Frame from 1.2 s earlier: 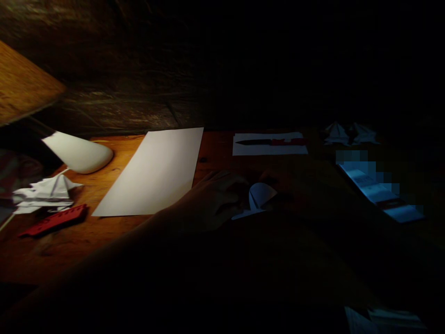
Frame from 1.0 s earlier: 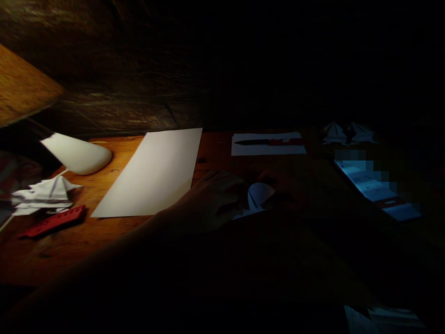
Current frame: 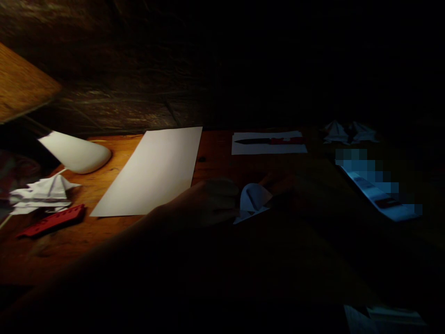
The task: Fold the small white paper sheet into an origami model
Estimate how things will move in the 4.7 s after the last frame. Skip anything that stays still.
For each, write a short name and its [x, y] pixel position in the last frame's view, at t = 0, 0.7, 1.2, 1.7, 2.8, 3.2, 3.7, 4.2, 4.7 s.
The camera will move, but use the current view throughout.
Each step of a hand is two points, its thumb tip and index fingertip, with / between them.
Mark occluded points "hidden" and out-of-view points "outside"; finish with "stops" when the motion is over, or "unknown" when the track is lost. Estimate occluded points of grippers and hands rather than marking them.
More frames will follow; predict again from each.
right hand: [266, 210]/[258, 214] [269, 212]/[259, 219] [272, 210]/[261, 216] [270, 209]/[258, 214] [269, 210]/[257, 214] [271, 211]/[258, 216] [269, 207]/[259, 212] [264, 203]/[253, 191] [266, 205]/[251, 199]

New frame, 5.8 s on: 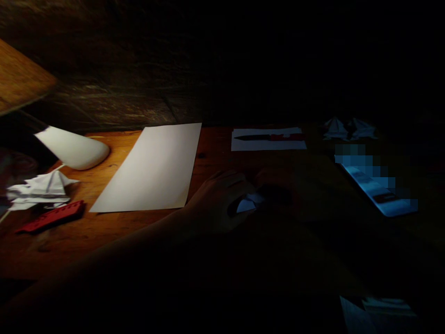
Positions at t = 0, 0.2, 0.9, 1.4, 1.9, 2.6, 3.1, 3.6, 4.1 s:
left hand: [251, 210]/[254, 194] [249, 210]/[254, 193] [259, 202]/[254, 199] [257, 204]/[253, 207] [250, 217]/[260, 209] [247, 215]/[258, 209] [245, 220]/[258, 211] [240, 225]/[257, 213] [244, 225]/[253, 213]
right hand: [265, 205]/[255, 197] [265, 207]/[256, 196] [258, 205]/[248, 191] [258, 206]/[253, 197] [259, 210]/[249, 202] [265, 203]/[253, 203] [263, 209]/[256, 206] [258, 211]/[254, 204] [259, 210]/[256, 205]

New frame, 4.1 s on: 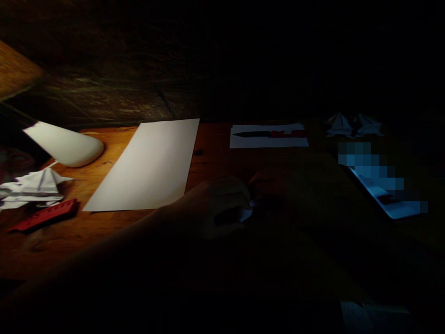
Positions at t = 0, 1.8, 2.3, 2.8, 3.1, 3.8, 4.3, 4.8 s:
small folded white paper: [248, 211] [248, 206] [251, 205] [251, 206] [253, 203] [256, 201] [257, 204] [251, 202]
left hand: [242, 226]/[251, 214] [239, 221]/[241, 224] [243, 223]/[242, 224] [241, 223]/[242, 225] [241, 224]/[244, 223] [238, 231]/[260, 209] [237, 250]/[263, 211] [246, 254]/[270, 210]
right hand: [258, 211]/[254, 205] [267, 207]/[256, 198] [280, 198]/[265, 208] [273, 195]/[260, 204] [268, 196]/[245, 188] [268, 196]/[251, 191] [267, 198]/[249, 186] [264, 198]/[254, 190]

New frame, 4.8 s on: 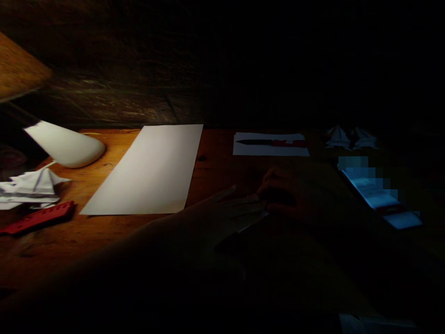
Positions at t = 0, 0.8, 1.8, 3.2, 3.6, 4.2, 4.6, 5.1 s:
small folded white paper: [255, 209] [247, 206] [254, 217] [253, 224] [252, 220] [244, 203] [241, 198] [248, 186]
left hand: [249, 263]/[274, 218] [249, 209]/[249, 194] [252, 220]/[254, 223] [244, 230]/[249, 232] [245, 227]/[247, 232] [246, 201]/[238, 208] [244, 191]/[232, 203] [247, 190]/[236, 207]
right hand: [267, 206]/[258, 197] [260, 208]/[253, 190] [255, 221]/[246, 206] unknown

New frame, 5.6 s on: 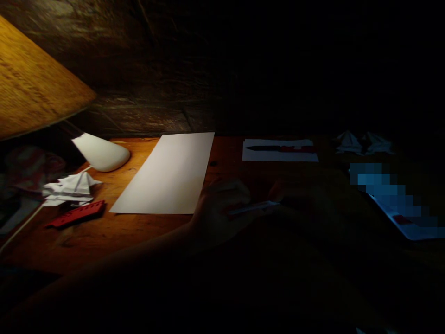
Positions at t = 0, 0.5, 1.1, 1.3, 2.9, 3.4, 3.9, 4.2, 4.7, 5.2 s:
small folded white paper: [254, 207] [250, 222] [244, 216] [243, 216] [259, 201] [282, 195] [266, 205] [266, 187] [262, 179] [247, 213]
left hand: [266, 209]/[254, 211] [264, 221]/[260, 221] [266, 221]/[262, 218] [263, 220]/[262, 209] [245, 198]/[258, 198] [246, 197]/[252, 214] [258, 206]/[247, 216] [250, 192]/[239, 204] [248, 191]/[237, 202] [252, 193]/[237, 211]
right hand: [267, 206]/[272, 216] [267, 223]/[258, 210] [274, 212]/[273, 230] [272, 222]/[260, 209] [278, 201]/[283, 213] [286, 175]/[293, 190] [264, 203]/[268, 206] [269, 191]/[274, 199] [276, 176]/[288, 195] [263, 202]/[269, 214]

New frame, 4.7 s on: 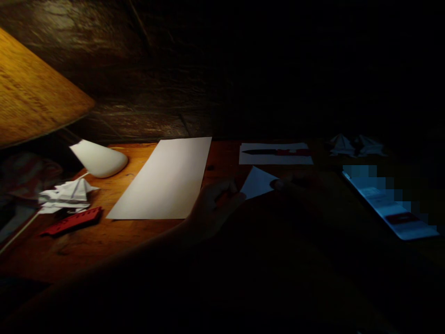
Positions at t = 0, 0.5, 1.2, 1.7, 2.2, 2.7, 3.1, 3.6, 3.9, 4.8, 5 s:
small folded white paper: [257, 183] [243, 216] [248, 202] [250, 213] [253, 218] [253, 201] [258, 196] [267, 192] [265, 195] [263, 206] [264, 203]
left hand: [244, 195]/[233, 206] [248, 197]/[234, 215] [253, 208]/[249, 207] [254, 214]/[253, 211] [249, 215]/[249, 217] [248, 206]/[258, 199] [248, 194]/[250, 192] [253, 205]/[255, 193] [249, 199]/[252, 194] [238, 198]/[254, 206] [242, 203]/[254, 209]
right hand: [270, 179]/[283, 198] [259, 205]/[266, 217] [265, 200]/[264, 210] unknown

